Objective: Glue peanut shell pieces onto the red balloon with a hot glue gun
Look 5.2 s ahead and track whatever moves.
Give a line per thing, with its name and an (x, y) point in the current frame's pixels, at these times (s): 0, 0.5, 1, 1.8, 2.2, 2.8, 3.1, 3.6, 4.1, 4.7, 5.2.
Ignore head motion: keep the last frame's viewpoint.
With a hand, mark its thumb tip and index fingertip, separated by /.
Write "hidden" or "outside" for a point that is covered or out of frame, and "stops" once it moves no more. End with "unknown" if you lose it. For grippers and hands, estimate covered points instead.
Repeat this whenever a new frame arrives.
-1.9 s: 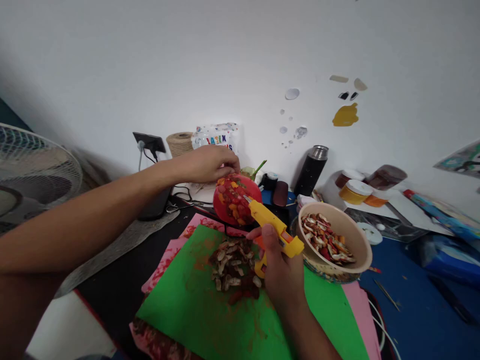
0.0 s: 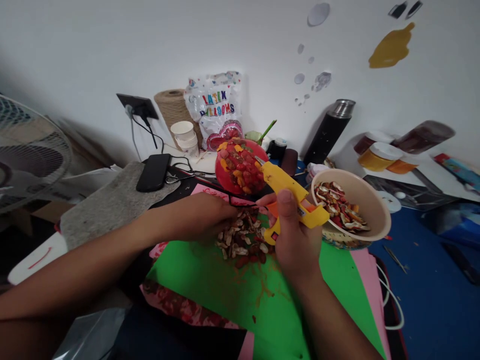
yellow hot glue gun: (288, 187) (286, 189) (275, 196) (276, 196) (276, 196) (289, 187) (294, 186) (299, 187) (307, 182) (276, 196) (271, 202)
orange-painted peanut shell piece: hidden (247, 205) hidden hidden hidden (241, 190) (246, 211) (256, 247) (246, 261) (228, 171) (229, 173)
left hand: (229, 221)/(233, 229) (252, 216)/(242, 217) (258, 222)/(246, 221) (259, 211)/(244, 224) (253, 212)/(249, 210) (247, 195)/(242, 193) (251, 220)/(251, 213) (260, 260)/(260, 251) (246, 270)/(253, 272) (233, 178)/(232, 173) (238, 181)/(236, 175)
right hand: (276, 183)/(262, 209) (276, 186)/(255, 201) (249, 195)/(253, 206) (248, 196)/(252, 207) (248, 197)/(252, 206) (276, 188)/(260, 203) (298, 186)/(260, 200) (308, 180)/(263, 193) (326, 180)/(273, 188) (272, 196)/(250, 215) (260, 200)/(253, 228)

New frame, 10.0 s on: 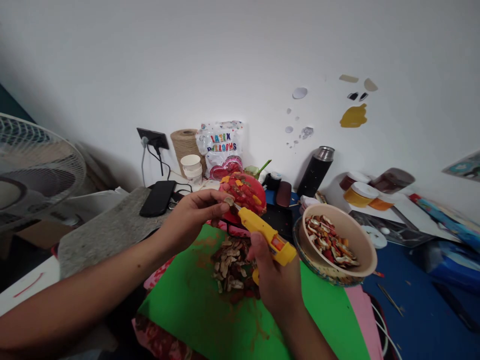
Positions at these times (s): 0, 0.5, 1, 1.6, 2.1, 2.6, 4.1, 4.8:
yellow hot glue gun: (265, 232) (275, 224) (295, 219) (293, 218) (292, 218) (289, 220) (282, 222) (285, 219)
orange-painted peanut shell piece: (229, 201) (211, 164) (253, 171) hidden hidden hidden hidden hidden
left hand: (235, 208)/(229, 203) (218, 169)/(214, 164) (247, 173)/(249, 176) (241, 174)/(241, 181) (239, 176)/(241, 184) (241, 177)/(239, 182) (246, 178)/(245, 183) (248, 179)/(248, 181)
right hand: (251, 230)/(254, 260) (272, 221)/(259, 251) (295, 214)/(269, 241) (286, 213)/(267, 238) (284, 214)/(267, 237) (281, 214)/(263, 238) (275, 219)/(254, 231) (277, 217)/(263, 236)

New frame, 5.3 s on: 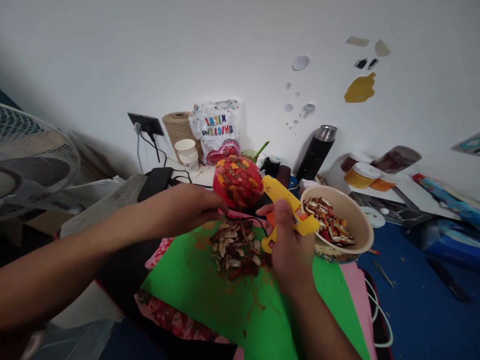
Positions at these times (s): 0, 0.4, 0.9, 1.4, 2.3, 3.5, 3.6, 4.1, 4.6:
yellow hot glue gun: (285, 199) (285, 199) (282, 200) (275, 202) (270, 206) (268, 207) (268, 207) (266, 208) (270, 206)
brownish peanut shell piece: hidden hidden hidden (220, 207) (234, 183) stops
left hand: (219, 214)/(227, 218) (210, 236)/(214, 236) (210, 236)/(214, 234) (223, 212)/(219, 209) (236, 184)/(234, 185) (239, 188)/(237, 185) (238, 188)/(237, 185) (238, 185)/(239, 185) (239, 185)/(243, 180)
right hand: (275, 193)/(259, 214) (278, 194)/(259, 214) (274, 198)/(256, 212) (266, 200)/(250, 216) (263, 204)/(250, 229) (259, 204)/(256, 236) (260, 204)/(256, 236) (256, 205)/(255, 236) (261, 205)/(254, 233)

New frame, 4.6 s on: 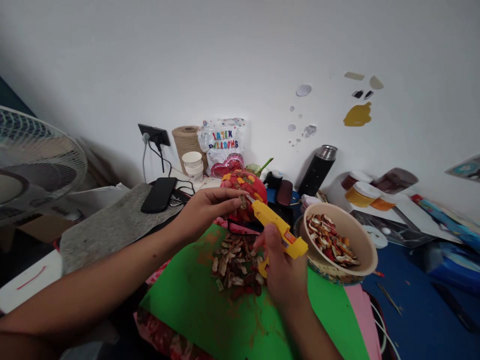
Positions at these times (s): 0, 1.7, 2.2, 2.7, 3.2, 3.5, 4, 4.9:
brownish peanut shell piece: (244, 201) (244, 202) (242, 201) (242, 199) (240, 198) (239, 196) stops
left hand: (246, 202)/(249, 196) (246, 206)/(241, 199) (246, 204)/(240, 196) (244, 203)/(238, 195) (243, 200)/(236, 193) (240, 198)/(234, 191) (236, 192)/(231, 186) (238, 197)/(232, 190)

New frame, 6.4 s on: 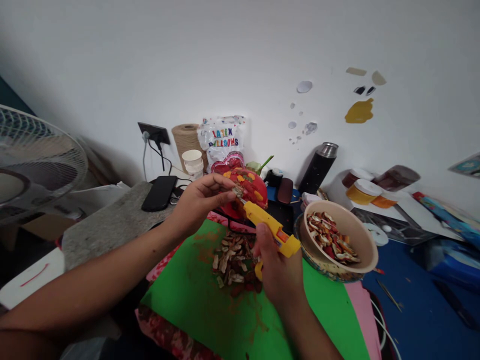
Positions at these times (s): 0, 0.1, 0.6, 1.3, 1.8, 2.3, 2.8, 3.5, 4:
yellow hot glue gun: (267, 224) (267, 224) (268, 222) (269, 222) (278, 220) (314, 211) (316, 212) (309, 210) (309, 210)
brownish peanut shell piece: (238, 191) (238, 191) (237, 190) (236, 190) (200, 153) (261, 172) hidden hidden hidden
left hand: (238, 195)/(232, 188) (237, 194)/(232, 187) (236, 194)/(231, 186) (236, 193)/(232, 186) (208, 154)/(197, 148) (258, 177)/(264, 175) (263, 185)/(265, 188) (257, 184)/(254, 186) (255, 176)/(258, 182)
right hand: (259, 220)/(259, 254) (260, 219)/(260, 254) (261, 220)/(260, 253) (262, 219)/(259, 252) (268, 215)/(262, 247) (315, 203)/(284, 231) (316, 201)/(283, 226) (306, 204)/(280, 226) (302, 205)/(279, 226)

